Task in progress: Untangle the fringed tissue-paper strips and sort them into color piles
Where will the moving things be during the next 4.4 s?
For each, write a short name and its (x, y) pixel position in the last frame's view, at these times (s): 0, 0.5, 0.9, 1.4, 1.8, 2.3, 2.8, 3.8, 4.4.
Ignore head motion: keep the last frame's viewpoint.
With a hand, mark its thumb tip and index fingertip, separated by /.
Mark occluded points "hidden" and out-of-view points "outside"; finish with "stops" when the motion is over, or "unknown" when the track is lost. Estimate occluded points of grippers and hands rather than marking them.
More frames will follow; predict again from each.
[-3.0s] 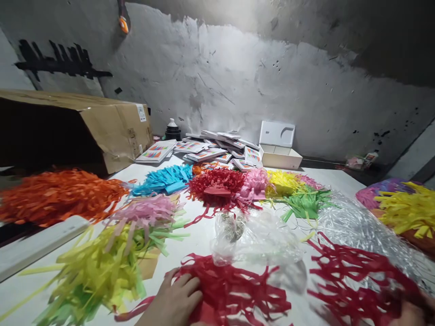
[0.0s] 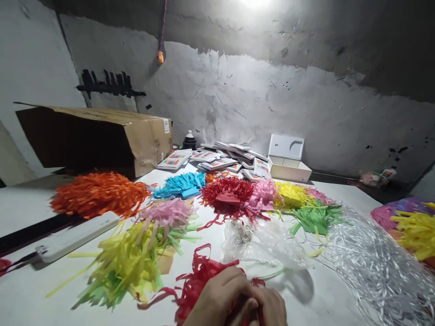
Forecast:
red fringed tissue strip: (228, 294) (273, 300) (274, 306) (275, 308) (281, 311) (266, 319) outside outside outside
left hand: (251, 301)/(251, 312) (250, 266)/(260, 265) (249, 251)/(255, 255) (248, 253)/(252, 257) (260, 248)/(261, 247) (242, 277)/(251, 274) (224, 306)/(230, 294) (220, 323)/(225, 316) (201, 315)/(212, 324)

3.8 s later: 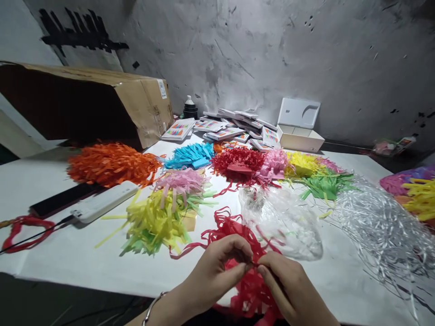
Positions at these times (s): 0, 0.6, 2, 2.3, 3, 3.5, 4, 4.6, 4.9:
red fringed tissue strip: (250, 283) (238, 269) (184, 189) stops
red fringed tissue strip: (224, 234) (224, 234) (240, 257) (253, 267) (246, 256) (248, 256) (248, 259) (252, 258) (251, 263)
left hand: (248, 267)/(253, 262) (230, 261)/(242, 268) (232, 281)/(234, 288) (237, 284)/(238, 291) (232, 235)/(233, 232) (234, 236)/(237, 230) (236, 234)/(240, 226) (245, 272)/(252, 264) (239, 274)/(249, 260)
right hand: (257, 271)/(252, 279) (251, 269)/(244, 269) (256, 266)/(245, 251) (277, 252)/(274, 245) (262, 280)/(255, 273) (265, 287)/(258, 280) (266, 292)/(260, 286) (263, 278)/(254, 265) (280, 256)/(276, 247)

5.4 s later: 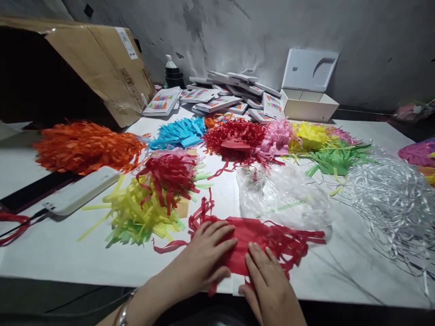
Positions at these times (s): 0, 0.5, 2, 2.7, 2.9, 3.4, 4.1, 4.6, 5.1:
red fringed tissue strip: (243, 243) (245, 239) (243, 240) (241, 238) (240, 239) (243, 240) (240, 245) (236, 249) (236, 251)
left hand: (224, 258)/(235, 241) (243, 278)/(251, 271) (223, 232)/(220, 241) (217, 231)/(219, 237) (218, 231)/(220, 236) (234, 254)/(242, 253) (225, 231)/(222, 240) (230, 245)/(230, 249) (219, 244)/(220, 252)
right hand: (245, 280)/(242, 256) (265, 274)/(253, 261) (273, 233)/(271, 229) (311, 243)/(311, 241) (274, 258)/(263, 245) (246, 257)/(238, 250) (256, 242)/(254, 245) (240, 251)/(238, 255) (256, 246)/(253, 254)

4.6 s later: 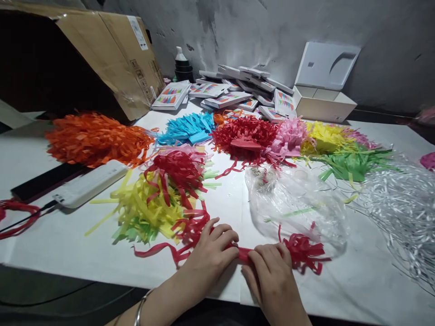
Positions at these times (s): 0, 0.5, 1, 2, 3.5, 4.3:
red fringed tissue strip: (245, 255) (244, 257) (240, 255) (245, 257) (290, 263) (296, 247)
left hand: (239, 251)/(238, 255) (227, 249)/(227, 257) (234, 254)/(236, 259) (236, 252)/(236, 258) (302, 223)/(300, 229) (288, 201)/(292, 205)
right hand: (250, 259)/(246, 262) (266, 254)/(262, 262) (248, 257)/(241, 259) (259, 255)/(250, 257) (327, 253)/(310, 257) (306, 220)/(300, 226)

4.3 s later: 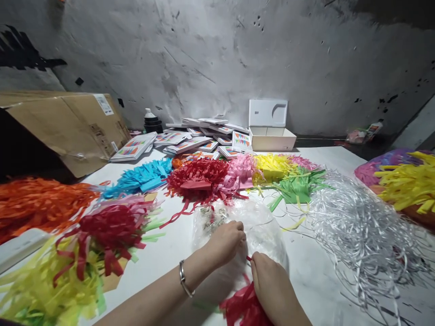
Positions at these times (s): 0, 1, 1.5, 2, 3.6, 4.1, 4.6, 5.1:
red fringed tissue strip: (246, 303) outside (196, 310) (144, 290) hidden hidden (123, 283) (123, 283)
orange fringed tissue strip: (178, 162) (178, 162) (178, 162) (178, 162) (177, 161) (142, 174) (101, 251) outside
bunch of red fringed tissue: (197, 179) (197, 179) (197, 179) (197, 179) (215, 183) (202, 186) (207, 180) (207, 180)
left hand: (238, 242)/(243, 246) (196, 306)/(200, 316) outside (37, 307)/outside (177, 153)/(178, 151) (110, 162)/(142, 167) (64, 232)/(107, 209) outside
right hand: (257, 262)/(251, 272) (212, 313)/outside unknown

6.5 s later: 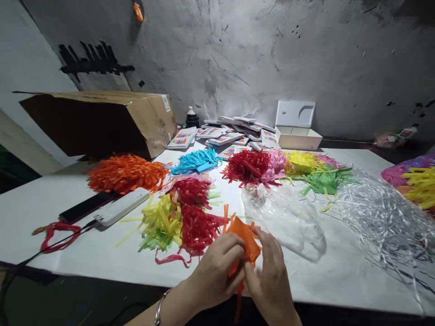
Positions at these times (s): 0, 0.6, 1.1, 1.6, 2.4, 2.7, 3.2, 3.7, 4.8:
orange fringed tissue strip: (243, 244) (253, 269) (258, 265) (277, 261) (273, 248) (289, 239) (253, 249) (255, 258) (251, 249)
left hand: (241, 263)/(244, 267) (248, 246)/(246, 250) (255, 268)/(261, 284) (268, 289)/(275, 291) (267, 265)/(267, 272) (247, 256)/(251, 253) (239, 283)/(257, 261) (241, 273)/(254, 271) (239, 243)/(235, 249)
right hand: (257, 254)/(255, 231) (274, 263)/(268, 248) (281, 255)/(271, 241) (283, 245)/(270, 230) (289, 262)/(285, 238) (324, 256)/(313, 234) (266, 272)/(255, 259) (295, 263)/(301, 244) (267, 238)/(266, 240)

